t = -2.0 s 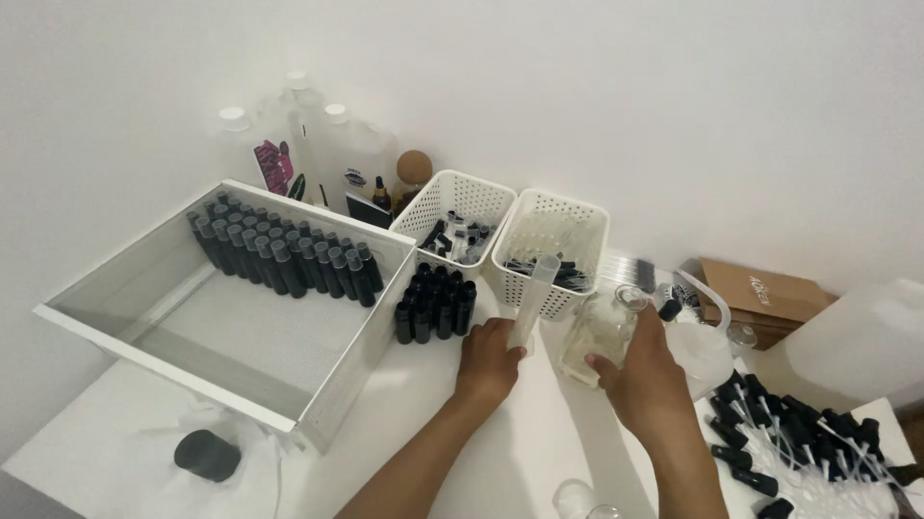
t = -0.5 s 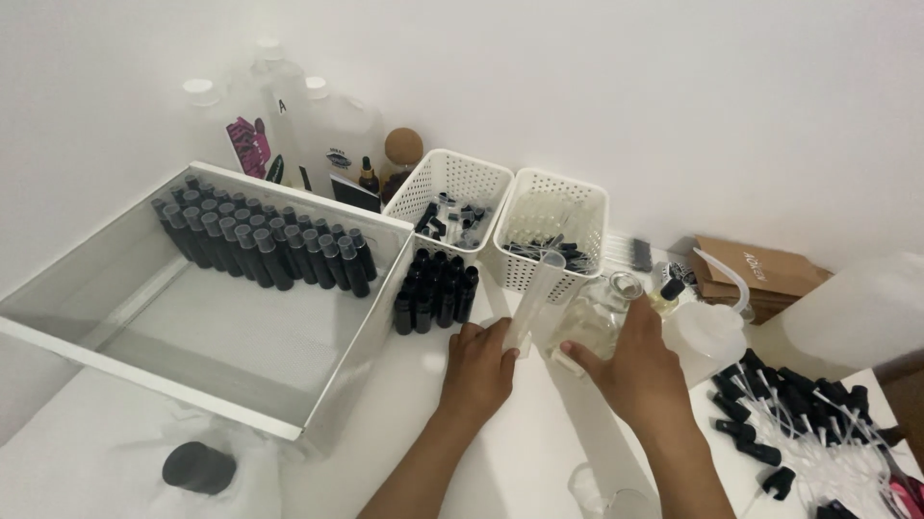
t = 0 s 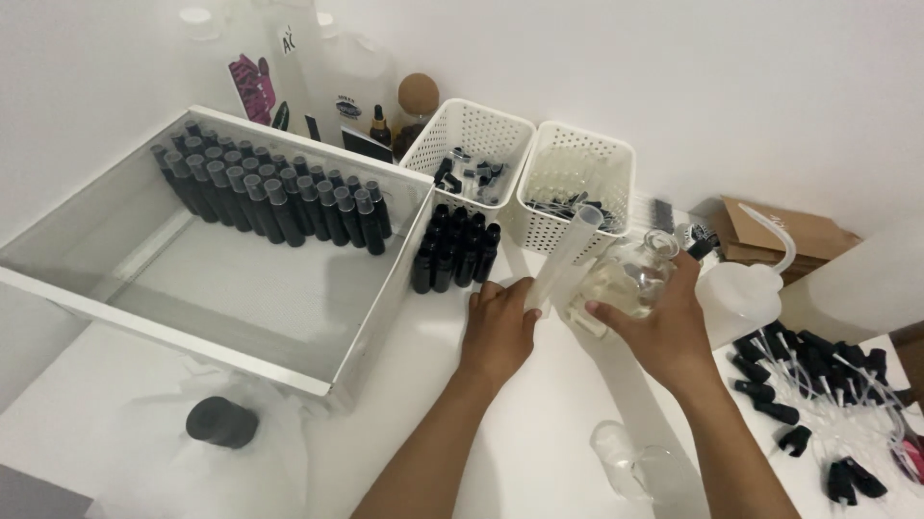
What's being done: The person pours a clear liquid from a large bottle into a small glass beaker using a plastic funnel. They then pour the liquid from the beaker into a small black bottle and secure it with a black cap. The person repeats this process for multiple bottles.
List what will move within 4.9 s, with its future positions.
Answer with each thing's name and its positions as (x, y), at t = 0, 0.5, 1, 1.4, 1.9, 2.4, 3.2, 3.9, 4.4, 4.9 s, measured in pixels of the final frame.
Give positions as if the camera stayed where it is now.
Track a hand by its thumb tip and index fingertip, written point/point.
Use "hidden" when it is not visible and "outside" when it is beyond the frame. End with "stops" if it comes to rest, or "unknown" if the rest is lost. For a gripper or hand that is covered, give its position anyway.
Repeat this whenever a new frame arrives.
clear glass bottle of yellowish liquid: (621, 285) (648, 287) (659, 290) (664, 292) (683, 289) (690, 286) stops
right hand: (588, 304)/(667, 254) (624, 317)/(697, 238) (632, 308)/(639, 214) (633, 308)/(630, 206) (651, 305)/(633, 206) (655, 299)/(631, 203) stops

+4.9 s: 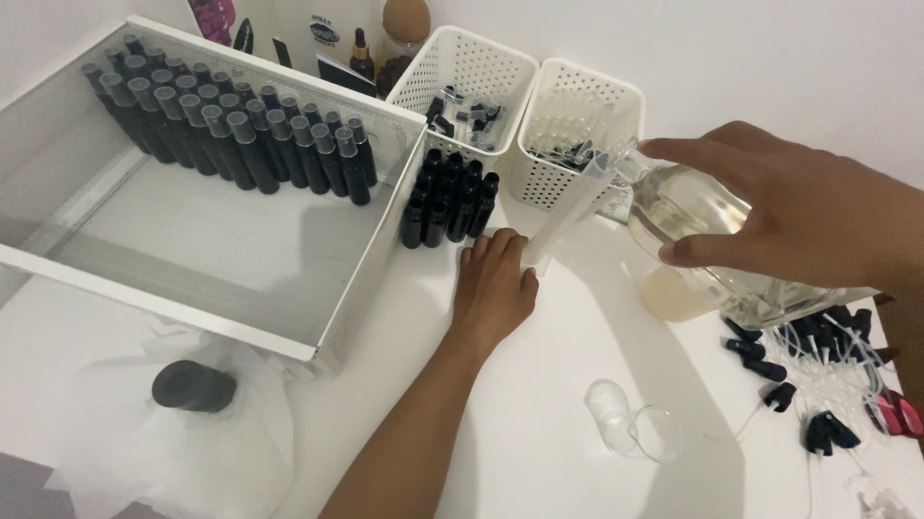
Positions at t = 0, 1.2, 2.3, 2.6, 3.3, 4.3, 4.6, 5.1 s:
clear glass bottle of yellowish liquid: (715, 238) (715, 238) (714, 238) (675, 248) (640, 242) stops
plastic squeeze wash bottle with curved spout: (679, 290) (679, 290) (679, 290) (679, 290) (679, 290) (679, 290) (759, 268) (775, 286)
right hand: (671, 254)/(646, 146) (668, 252)/(646, 146) (668, 254)/(645, 146) (644, 270)/(651, 156) (610, 260)/(678, 187) (720, 280)/(815, 259) (691, 283)/(749, 250) (712, 311)/(759, 255)

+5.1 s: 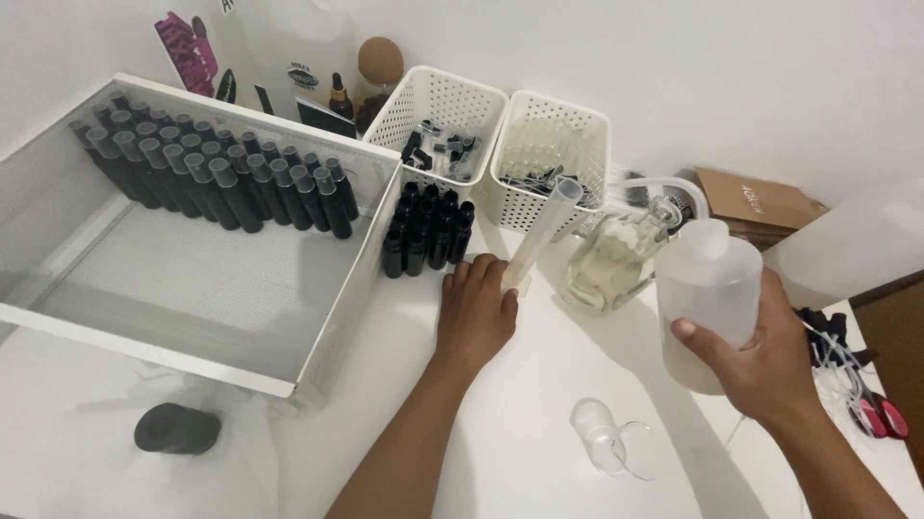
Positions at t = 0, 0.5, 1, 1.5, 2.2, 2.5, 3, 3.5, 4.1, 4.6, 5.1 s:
plastic squeeze wash bottle with curved spout: (707, 303) (684, 307) (696, 304) (701, 298) (702, 300) (701, 299) (703, 297) (704, 297) (699, 297) (708, 294) (709, 281)
right hand: (684, 324)/(725, 267) (671, 316)/(712, 265) (678, 311)/(723, 266) (682, 309)/(726, 264) (686, 310)/(728, 263) (686, 309)/(732, 263) (687, 309)/(731, 268) (692, 306)/(741, 261) (687, 305)/(734, 257) (690, 303)/(745, 263) (701, 289)/(738, 254)

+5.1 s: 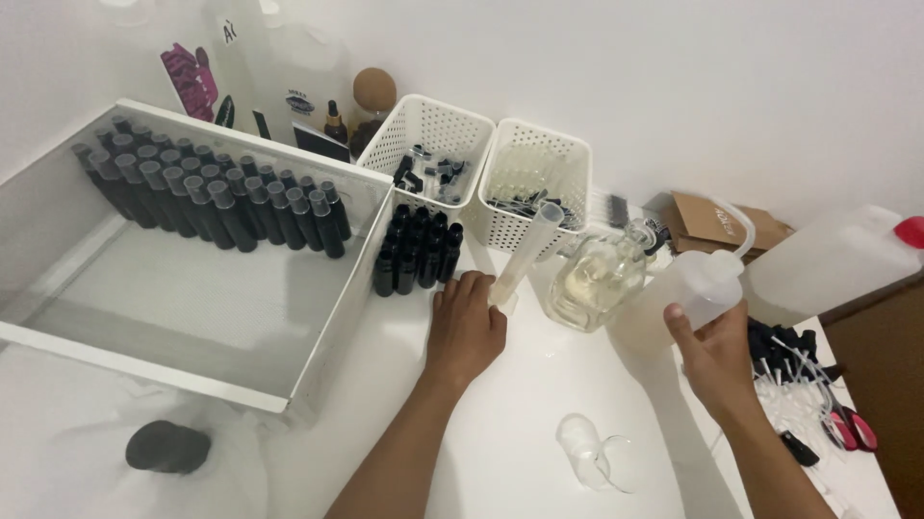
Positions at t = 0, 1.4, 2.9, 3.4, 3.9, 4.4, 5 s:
translucent plastic measuring cylinder: (524, 257) (525, 262) (613, 286) (603, 280) stops
plastic squeeze wash bottle with curved spout: (681, 300) (660, 289) stops
small glass beaker: (611, 463) (549, 286) (521, 300) stops
left hand: (491, 310)/(492, 282) (534, 321)/(506, 274) (541, 315)/(515, 275) stops
right hand: (676, 308)/(710, 275) (532, 311)/(563, 266) (621, 288)/(608, 311) (609, 283)/(623, 313) stops

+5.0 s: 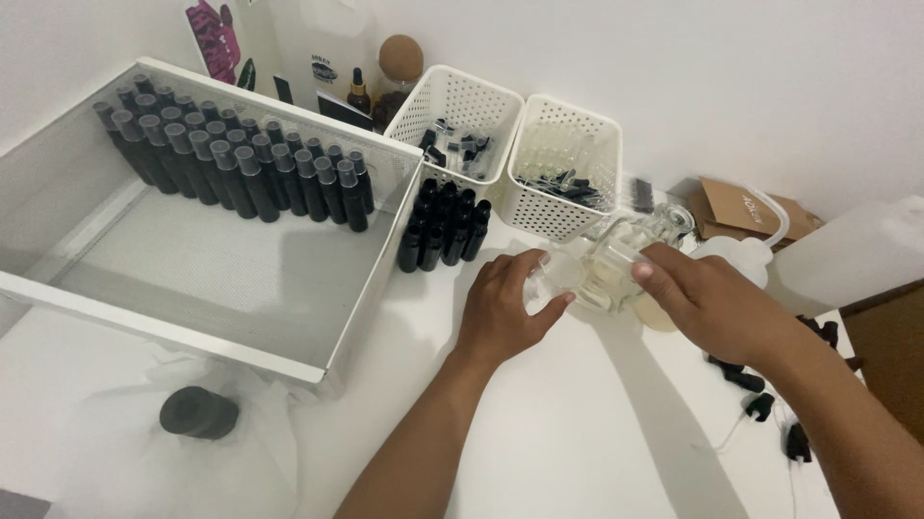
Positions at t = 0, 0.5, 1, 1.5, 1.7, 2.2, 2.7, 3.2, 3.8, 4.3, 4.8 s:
translucent plastic measuring cylinder: (632, 262) (633, 261) (634, 259) (634, 257) (635, 257) (636, 253) (639, 250) (640, 250) (642, 248) (644, 242) (644, 239)
right hand: (641, 266)/(654, 296) (642, 264)/(662, 294) (645, 261)/(660, 292) (645, 258)/(664, 290) (645, 256)/(670, 291) (646, 255)/(663, 289) (648, 253)/(670, 287) (652, 254)/(667, 285) (655, 251)/(671, 283) (657, 245)/(668, 279) (656, 244)/(672, 275)

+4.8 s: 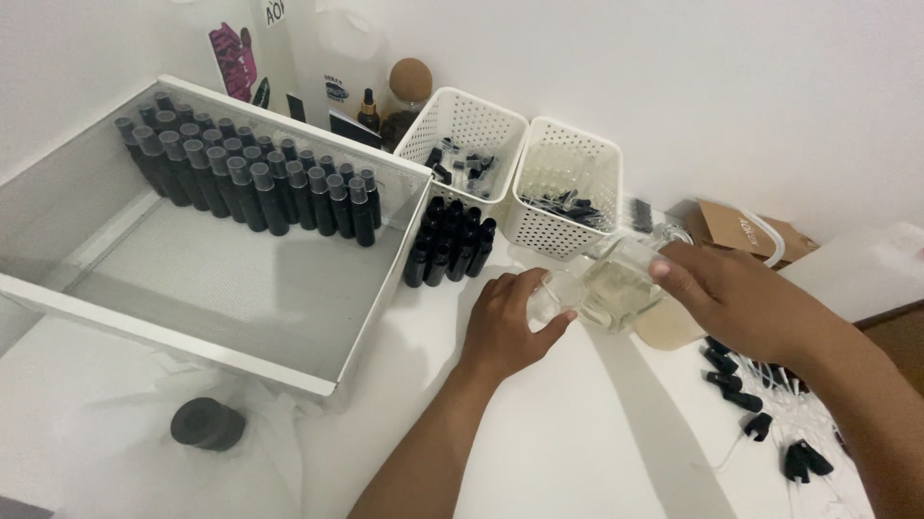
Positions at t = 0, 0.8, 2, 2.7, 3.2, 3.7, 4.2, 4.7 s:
translucent plastic measuring cylinder: (645, 259) (599, 298) (683, 336) (701, 325) stops
small glass beaker: (554, 297) (554, 299) (542, 292) (557, 310) (575, 296) stops
small black bottle: (414, 267) (414, 267) (414, 267) (414, 267) (414, 267) (423, 248) (484, 274) (497, 277)
left hand: (570, 315)/(546, 276) (562, 313)/(552, 275) (559, 307)/(539, 271) (579, 325)/(555, 288) (553, 336)/(536, 267) (445, 268)/(441, 245) (490, 279)/(488, 269) (519, 281)/(497, 258)
right hand: (656, 265)/(672, 295) (603, 301)/(622, 312) (696, 333)/(699, 309) (621, 376)/(643, 338) (558, 308)/(584, 276) stops

